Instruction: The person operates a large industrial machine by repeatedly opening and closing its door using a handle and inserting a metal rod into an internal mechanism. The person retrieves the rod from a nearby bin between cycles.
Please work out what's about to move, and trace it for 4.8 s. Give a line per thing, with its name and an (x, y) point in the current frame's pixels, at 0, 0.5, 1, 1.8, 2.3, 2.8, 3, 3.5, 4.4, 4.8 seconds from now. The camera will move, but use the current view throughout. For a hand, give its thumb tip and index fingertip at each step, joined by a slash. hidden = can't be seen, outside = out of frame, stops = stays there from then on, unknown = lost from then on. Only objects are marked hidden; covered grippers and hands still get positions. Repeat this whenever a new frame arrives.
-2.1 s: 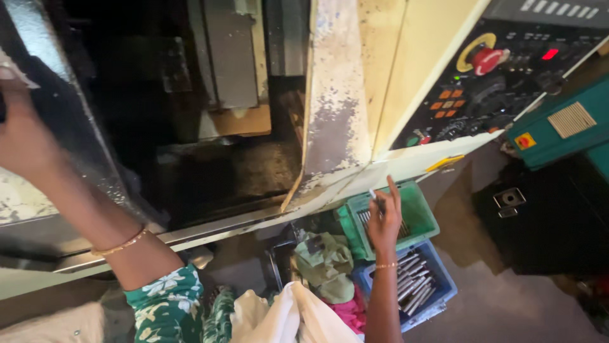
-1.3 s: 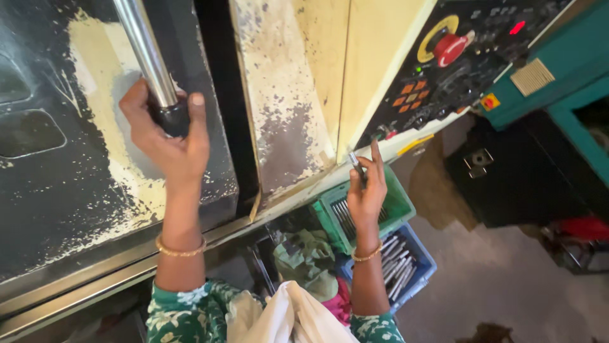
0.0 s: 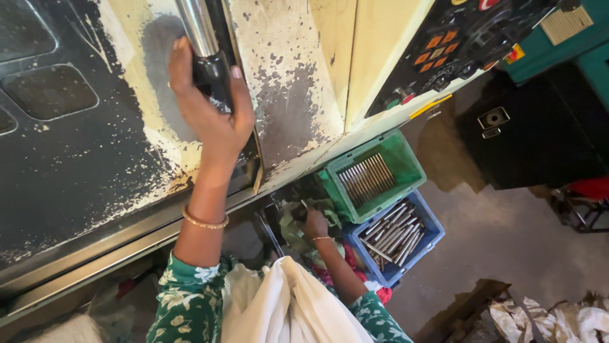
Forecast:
shiny steel rod: (305, 206) (301, 208) (318, 201) (316, 191) (299, 210) (303, 218) (298, 212) (292, 213) (354, 169) hidden
small dark metal gauge: hidden hidden hidden (301, 194) (286, 202) (284, 202) (286, 202) (288, 205) (238, 232) (237, 232)
left hand: (232, 70)/(183, 43) (265, 202)/(268, 196) (269, 235)/(269, 224) (288, 183)/(294, 191) (279, 181)/(287, 193) (277, 179)/(284, 191) (280, 179)/(286, 191) (282, 183)/(284, 197) (235, 210)/(238, 214) (238, 207)/(240, 209)
right hand: (289, 218)/(302, 197) (288, 218)/(300, 206) (311, 205)/(319, 198) (312, 202)/(313, 188) (302, 214)/(303, 208) (305, 214)/(302, 212) (306, 209)/(301, 210) (298, 209)/(299, 216) (351, 164)/(353, 160) (347, 175)/(349, 177)

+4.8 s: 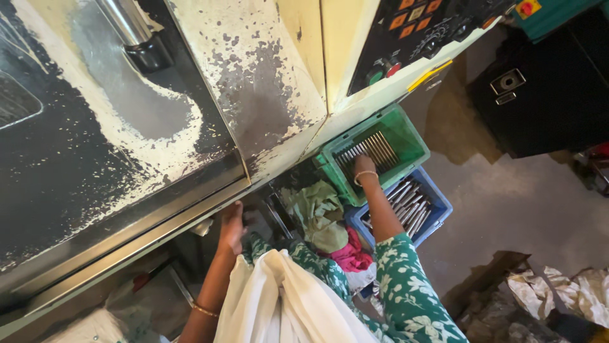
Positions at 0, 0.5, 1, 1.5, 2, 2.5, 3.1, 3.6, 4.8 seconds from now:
shiny steel rod: hidden hidden hidden (391, 217) (430, 181) (382, 79) outside outside outside
small dark metal gauge: (242, 221) (271, 192) hidden hidden hidden hidden hidden hidden hidden
left hand: (240, 197)/(243, 199) (283, 183)/(279, 186) (285, 175)/(280, 164) (294, 183)/(295, 179) (236, 210)/(241, 203) (197, 152)/(203, 133) (267, 34)/outside (268, 41)/outside (240, 31)/outside
right hand: (350, 155)/(351, 157) (384, 174)/(389, 169) (379, 207)/(395, 201) (377, 208)/(390, 205) (414, 176)/(415, 176) (378, 78)/(369, 56) outside outside outside

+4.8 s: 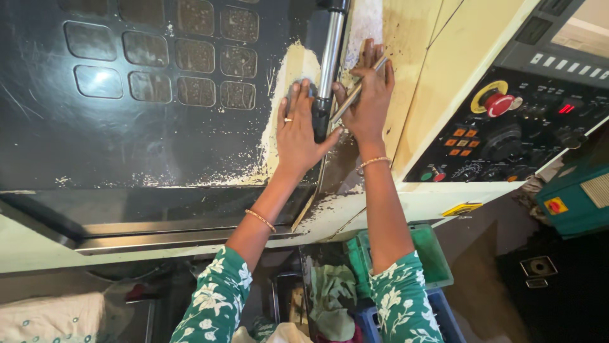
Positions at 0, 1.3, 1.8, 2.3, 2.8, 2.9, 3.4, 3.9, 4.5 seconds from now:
shiny steel rod: (360, 88) (359, 94) (358, 97) (362, 99) (368, 107) stops
right hand: (335, 80)/(353, 74) (337, 83)/(355, 79) (341, 82)/(356, 81) (350, 81)/(357, 86) (363, 86)/(365, 91) stops

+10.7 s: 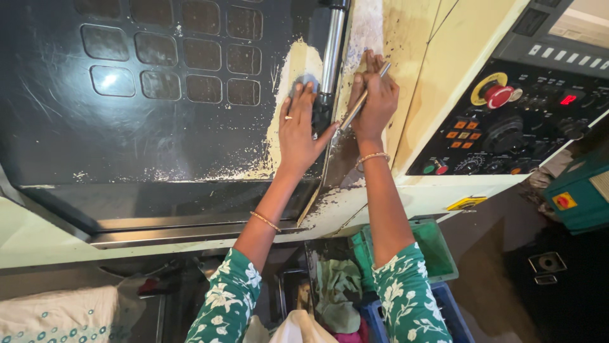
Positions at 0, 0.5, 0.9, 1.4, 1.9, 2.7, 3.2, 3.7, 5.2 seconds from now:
shiny steel rod: (364, 97) (359, 96) (360, 99) (364, 101) (370, 104) (373, 106) (375, 107) stops
right hand: (361, 75)/(362, 81) (356, 73)/(357, 78) (356, 75)/(357, 80) (361, 78)/(362, 82) (365, 82)/(367, 89) (366, 85)/(368, 92) (368, 86)/(371, 91) (370, 89)/(373, 94) (374, 88)/(375, 94)

